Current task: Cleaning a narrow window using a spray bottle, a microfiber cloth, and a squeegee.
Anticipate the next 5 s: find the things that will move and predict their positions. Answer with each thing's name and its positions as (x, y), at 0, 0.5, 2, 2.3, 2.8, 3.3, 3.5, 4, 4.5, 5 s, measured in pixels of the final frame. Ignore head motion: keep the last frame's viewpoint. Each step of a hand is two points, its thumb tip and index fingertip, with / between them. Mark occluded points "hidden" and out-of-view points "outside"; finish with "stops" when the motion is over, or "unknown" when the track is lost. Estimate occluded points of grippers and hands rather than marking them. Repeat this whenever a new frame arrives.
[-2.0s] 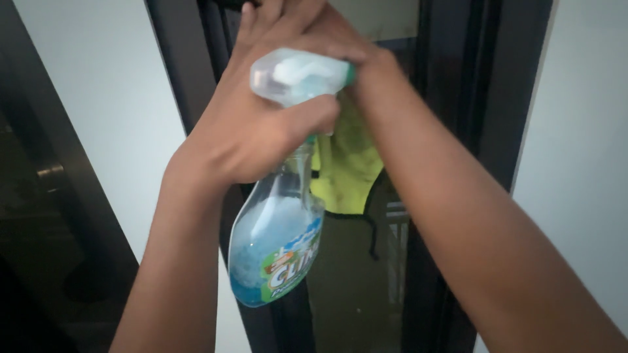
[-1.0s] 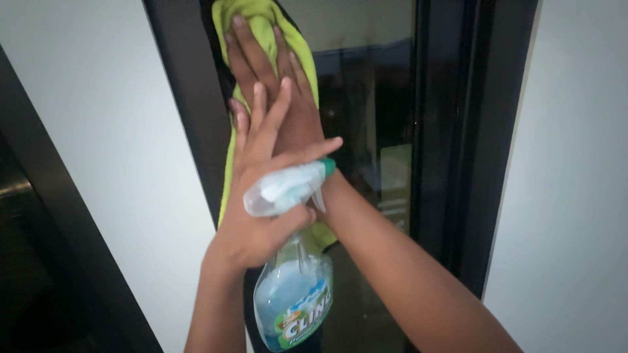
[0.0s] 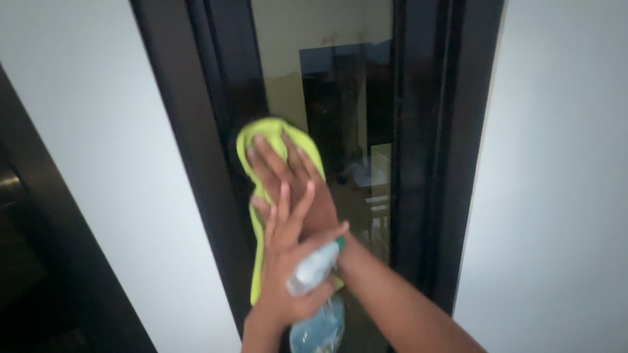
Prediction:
clear spray bottle of blue glass cleaner: (317, 309) (341, 253) (303, 192) (307, 229) (307, 288) outside outside (353, 324) (356, 315) (340, 313)
yellow-green microfiber cloth: (286, 206) (329, 130) (276, 96) (280, 123) (299, 176) (290, 261) (289, 299) (329, 190) (328, 187) (324, 197)
left hand: (332, 280)/(347, 232) (366, 214)/(383, 172) (300, 158)/(318, 111) (312, 196)/(324, 166) (322, 256)/(332, 238) outside/(338, 324) outside (374, 301)/(383, 271) (371, 303)/(377, 273) (362, 302)/(373, 282)
right hand: (251, 198)/(247, 154) (294, 111)/(325, 61) (234, 76)/(236, 28) (238, 108)/(238, 66) (264, 150)/(276, 116) (249, 251)/(263, 204) (246, 287)/(259, 237) (277, 168)/(304, 110) (277, 183)/(305, 122) (280, 194)/(310, 137)

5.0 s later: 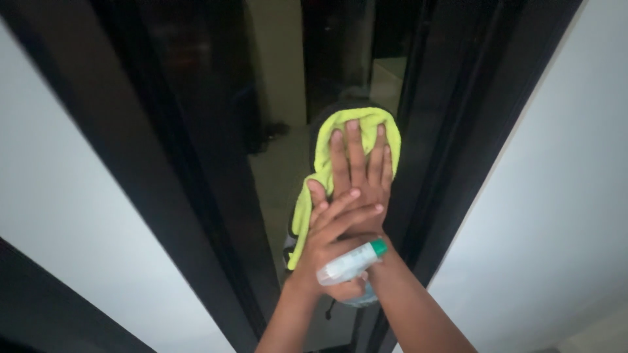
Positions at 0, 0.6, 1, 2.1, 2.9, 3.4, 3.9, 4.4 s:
clear spray bottle of blue glass cleaner: (353, 272) (342, 213) (346, 176) (342, 188) (359, 73) (351, 170) (339, 203) (330, 253)
yellow-green microfiber cloth: (345, 186) (335, 112) (338, 88) (313, 106) outside (318, 69) (313, 116) (308, 167)
left hand: (371, 267)/(378, 251) (357, 196)/(374, 174) (359, 148)/(382, 109) (342, 150)/(352, 119) outside (350, 131)/(364, 85) (341, 175)/(354, 152) (338, 236)/(345, 211)
right hand: (308, 179)/(337, 135) (299, 83)/(328, 29) (303, 38)/outside (282, 69)/(282, 20) outside (279, 42)/outside (275, 93)/(273, 46) (269, 147)/(269, 104)

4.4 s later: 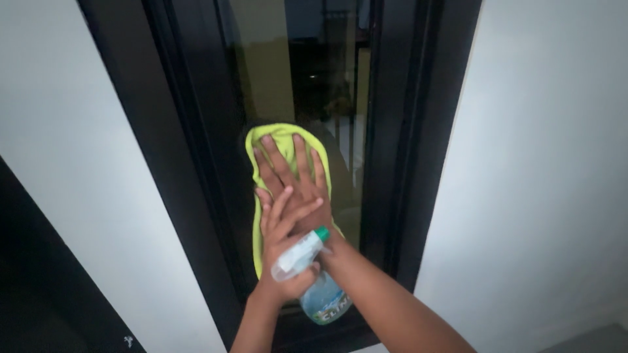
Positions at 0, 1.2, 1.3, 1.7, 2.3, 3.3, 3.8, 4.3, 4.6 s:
clear spray bottle of blue glass cleaner: (314, 279) (303, 283) (305, 264) (299, 202) (293, 162) (302, 222) (306, 269) (315, 319) outside
yellow-green microfiber cloth: (291, 201) (287, 239) (286, 215) (278, 140) (270, 95) (285, 147) (296, 183) (310, 226) (315, 266)
left hand: (320, 262)/(326, 239) (309, 272)/(312, 258) (308, 254)/(314, 238) (305, 182)/(312, 159) (294, 131)/(305, 97) (313, 206)/(325, 165) (319, 249)/(334, 218) (332, 303)/(344, 279) (336, 340)/(347, 315)
right hand: (256, 185)/(255, 149) (262, 228)/(258, 203) (260, 203)/(257, 176) (249, 117)/(246, 83) (245, 68)/(240, 33) (280, 141)/(286, 126) (282, 184)/(286, 163) (293, 217)/(310, 190) (302, 257)/(319, 226)

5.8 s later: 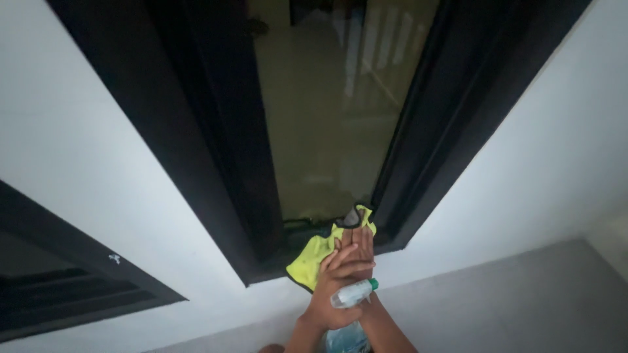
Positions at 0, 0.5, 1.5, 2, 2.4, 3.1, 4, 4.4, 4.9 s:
clear spray bottle of blue glass cleaner: (348, 316) (336, 324) (325, 305) (359, 300) (343, 245) (376, 139) outside (389, 56) (379, 128)
yellow-green microfiber cloth: (331, 251) (323, 257) (297, 254) (342, 247) (351, 185) (406, 38) outside outside (397, 55)
left hand: (360, 311)/(372, 293) (345, 317)/(354, 301) (341, 299)/(343, 285) (364, 290)/(370, 283) (353, 237)/(362, 227) (398, 113)/(427, 89) outside outside (387, 113)/(410, 90)
right hand: (336, 248)/(349, 226) (317, 256)/(326, 231) (303, 248)/(303, 225) (336, 236)/(346, 220) (329, 166)/(346, 151) outside outside outside (371, 2)/outside

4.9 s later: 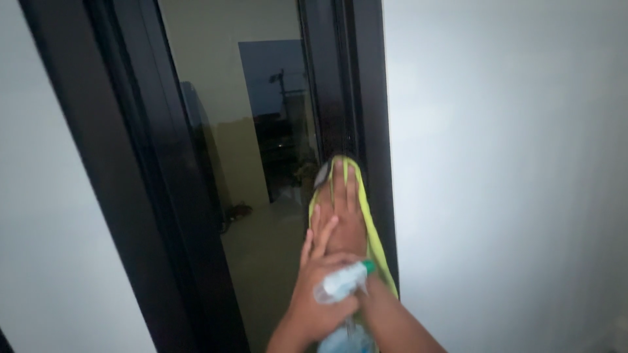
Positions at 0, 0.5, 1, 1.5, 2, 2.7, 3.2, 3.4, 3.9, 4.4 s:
clear spray bottle of blue glass cleaner: (345, 319) outside (354, 327) (344, 252) (347, 183) (307, 202) (313, 266) (318, 291) outside outside
yellow-green microfiber cloth: (350, 240) (356, 311) (347, 268) (344, 176) (353, 107) (310, 114) (302, 169) (305, 197) (306, 309) outside
left hand: (351, 300)/(368, 274) (366, 346)/(368, 336) (363, 318)/(369, 303) (353, 211)/(359, 184) (353, 127)/(340, 74) (317, 157)/(327, 120) (318, 243)/(328, 210) (319, 279)/(333, 238) outside/(340, 351) outside
right hand: (320, 203)/(325, 178) (333, 290)/(336, 270) (325, 246)/(327, 228) (314, 136)/(319, 99) (312, 60)/(320, 14) (255, 78)/(254, 34) (259, 151)/(252, 112) (264, 183)/(258, 148) (269, 299)/(269, 265) outside/(257, 330)

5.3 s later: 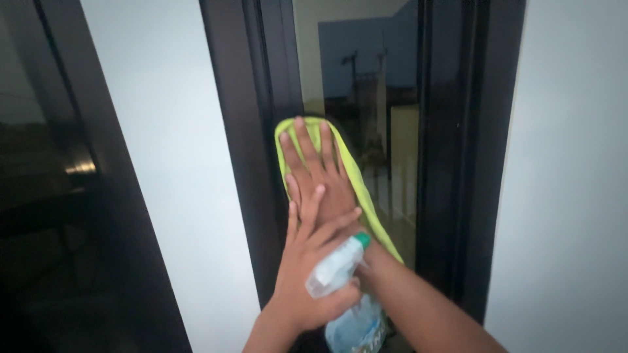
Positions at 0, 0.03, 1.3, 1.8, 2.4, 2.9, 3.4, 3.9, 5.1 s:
clear spray bottle of blue glass cleaner: (350, 304) (350, 291) (338, 233) (349, 327) outside outside outside outside outside
yellow-green microfiber cloth: (329, 201) (326, 193) (329, 140) (329, 214) (329, 322) outside outside outside outside
left hand: (354, 290)/(365, 241) (353, 278)/(364, 231) (349, 200)/(355, 158) (352, 307)/(363, 269) outside outside outside outside outside
right hand: (288, 178)/(284, 135) (287, 169)/(282, 125) (283, 102)/(287, 64) (287, 186)/(286, 143) (291, 297)/(291, 264) outside outside outside outside

